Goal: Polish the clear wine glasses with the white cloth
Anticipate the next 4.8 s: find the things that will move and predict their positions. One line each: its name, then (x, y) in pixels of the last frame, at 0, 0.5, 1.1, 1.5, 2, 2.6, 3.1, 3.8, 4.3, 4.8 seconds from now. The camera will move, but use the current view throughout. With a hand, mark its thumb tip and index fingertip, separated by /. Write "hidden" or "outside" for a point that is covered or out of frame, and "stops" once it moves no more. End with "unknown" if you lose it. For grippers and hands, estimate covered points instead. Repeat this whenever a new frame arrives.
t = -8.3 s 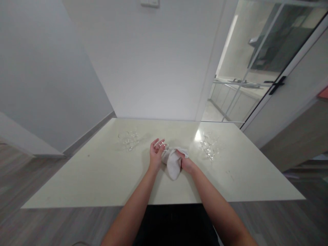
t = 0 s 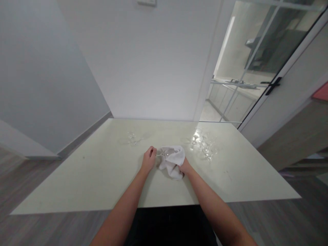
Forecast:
clear wine glass: (166, 155) (168, 161) (169, 161) (169, 162) (168, 160) (168, 159) (170, 151) stops
left hand: (156, 150)/(155, 155) (158, 156)/(157, 160) (157, 156)/(157, 160) (157, 158)/(156, 161) (156, 153)/(155, 158) (156, 151)/(157, 156) (167, 156)/(164, 156) (172, 148)/(173, 147) (169, 149)/(170, 145) (172, 150)/(172, 145)
right hand: (171, 158)/(171, 153) (171, 161)/(170, 158) (169, 162)/(169, 160) (167, 163)/(168, 163) (169, 161)/(168, 160) (172, 157)/(170, 156) (175, 153)/(176, 151) unknown

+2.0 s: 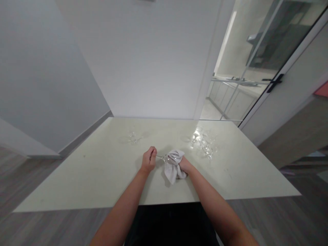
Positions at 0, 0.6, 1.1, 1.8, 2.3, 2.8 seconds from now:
white cloth: (174, 166) (173, 165) (175, 154) (176, 161) (176, 166) (175, 163)
clear wine glass: (168, 159) (168, 157) (171, 150) stops
left hand: (156, 151)/(156, 156) (157, 149)/(157, 155) (167, 155)/(164, 154) (172, 147)/(173, 145) (169, 148)/(171, 143) (172, 149)/(172, 143)
right hand: (169, 160)/(168, 159) (172, 155)/(170, 155) (176, 151)/(176, 149) unknown

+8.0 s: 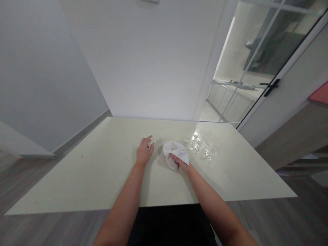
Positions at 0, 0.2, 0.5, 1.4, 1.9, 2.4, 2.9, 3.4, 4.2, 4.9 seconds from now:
white cloth: (175, 154) (178, 156) (180, 157) stops
clear wine glass: (153, 143) (170, 150) (172, 150) (173, 153) (172, 153) (172, 154) (171, 154) (171, 155) (170, 156) (167, 153)
left hand: (152, 144)/(151, 137) (164, 151)/(171, 144) (167, 151)/(172, 144) (166, 151)/(164, 156) (166, 151)/(165, 153) (162, 148)/(163, 149) (161, 148)/(160, 152) (167, 151)/(164, 149) (167, 156)/(164, 151) (152, 141)/(156, 149)
right hand: (171, 156)/(171, 150) (170, 158)/(171, 147) (174, 151)/(173, 148) (170, 157)/(170, 152) (175, 149)/(174, 151) (170, 154)/(171, 152) (174, 152)/(173, 150) (177, 149)/(175, 151) (175, 150)/(173, 152) (178, 150)/(176, 151)

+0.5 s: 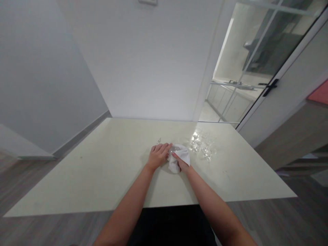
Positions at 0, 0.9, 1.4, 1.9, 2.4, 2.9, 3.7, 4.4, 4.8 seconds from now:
left hand: (167, 152)/(171, 145) (166, 152)/(164, 157) (166, 152)/(165, 154) (162, 149)/(162, 150) (161, 149)/(159, 153) (166, 152)/(164, 150) (166, 157)/(163, 152) (151, 142)/(156, 150) (154, 142)/(156, 151)
right hand: (173, 152)/(172, 149) (170, 158)/(170, 153) (175, 150)/(174, 151) (170, 155)/(171, 153) (173, 152)/(173, 151) (177, 149)/(174, 152) (174, 151)/(172, 152) (177, 150)/(176, 151) unknown

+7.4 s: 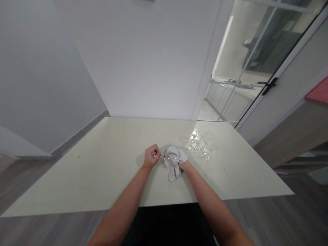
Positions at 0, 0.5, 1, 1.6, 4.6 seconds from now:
clear wine glass: (170, 158) (170, 158) (168, 160) (168, 159) (164, 153)
left hand: (161, 152)/(158, 156) (161, 152)/(158, 155) (160, 150)/(157, 155) (160, 149)/(157, 155) (156, 142)/(156, 143)
right hand: (169, 158)/(168, 157) (170, 157)/(169, 155) (168, 165)/(168, 160) (168, 164)/(168, 157) unknown

